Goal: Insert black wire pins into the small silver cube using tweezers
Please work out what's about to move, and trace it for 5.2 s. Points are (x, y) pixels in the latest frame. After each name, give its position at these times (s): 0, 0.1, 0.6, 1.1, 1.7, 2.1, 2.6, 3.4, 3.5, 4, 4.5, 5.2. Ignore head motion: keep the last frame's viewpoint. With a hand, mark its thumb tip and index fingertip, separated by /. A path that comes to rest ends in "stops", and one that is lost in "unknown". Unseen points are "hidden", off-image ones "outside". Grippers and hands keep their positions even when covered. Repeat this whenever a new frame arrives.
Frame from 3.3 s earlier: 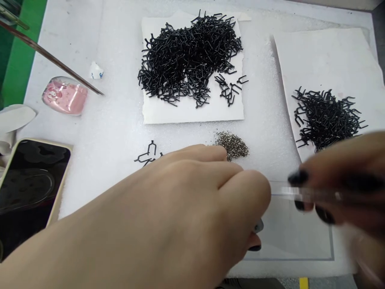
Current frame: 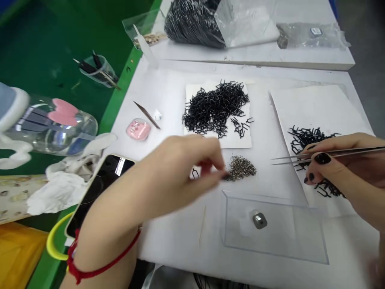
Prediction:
metal tweezers: hidden hidden (323, 156) (353, 164) (362, 168) (340, 160) (335, 154) (333, 151) (333, 152) (332, 157) (330, 157) (329, 157)
small silver cube: (259, 220) (259, 220) (259, 220) (259, 220) (259, 220) (262, 218) (298, 232) (290, 218) stops
black forked wire pin: (195, 173) (195, 173) (190, 169) (297, 234) (364, 264) (333, 235) (351, 231) (313, 217) stops
left hand: (217, 173)/(214, 176) (195, 164)/(197, 164) (189, 173)/(194, 174) (257, 217)/(261, 229) (270, 249)/(270, 215) (258, 220)/(257, 214) (294, 249)/(315, 239) (285, 229)/(309, 233) (288, 229)/(309, 232) (287, 232)/(301, 234) (290, 228)/(300, 230) (292, 229)/(297, 229)

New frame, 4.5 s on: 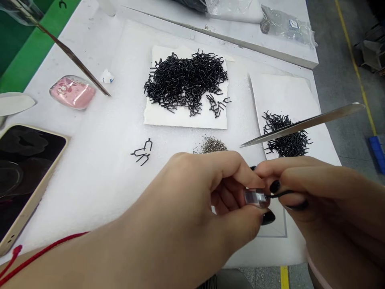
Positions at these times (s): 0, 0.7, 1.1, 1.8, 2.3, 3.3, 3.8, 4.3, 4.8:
metal tweezers: (303, 125) (301, 126) (297, 127) (299, 125) (308, 121) (315, 117) (306, 122) (294, 129) (306, 131)
small silver cube: (257, 197) (256, 197) (250, 190) (256, 198) (260, 204) (262, 208) (263, 211) (254, 212) (238, 199)
black forked wire pin: (280, 194) (280, 194) (273, 187) (267, 181) (351, 189) (296, 208) (299, 208) hidden hidden
left hand: (255, 209)/(265, 209) (258, 210)/(263, 209) (246, 204)/(256, 197) unknown

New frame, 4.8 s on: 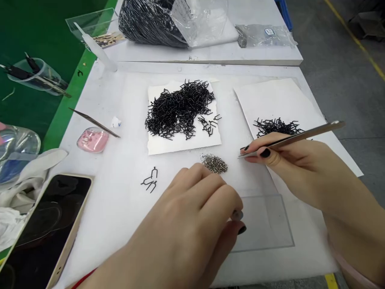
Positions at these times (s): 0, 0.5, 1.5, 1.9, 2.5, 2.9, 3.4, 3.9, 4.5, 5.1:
metal tweezers: (292, 140) (294, 146) (276, 149) (273, 163) (265, 201) (265, 203) (257, 201) (253, 198) (261, 201) (256, 200)
left hand: (228, 213)/(233, 224) (219, 219)/(227, 225) (225, 222)/(236, 222) (221, 215)/(226, 228) (223, 215)/(223, 225) (224, 214)/(225, 225) (223, 217)/(223, 224) (225, 217)/(225, 224) (228, 216)/(224, 225) (227, 212)/(222, 225)
right hand: (257, 151)/(248, 155) (247, 162)/(242, 161) (244, 163)/(239, 167) unknown

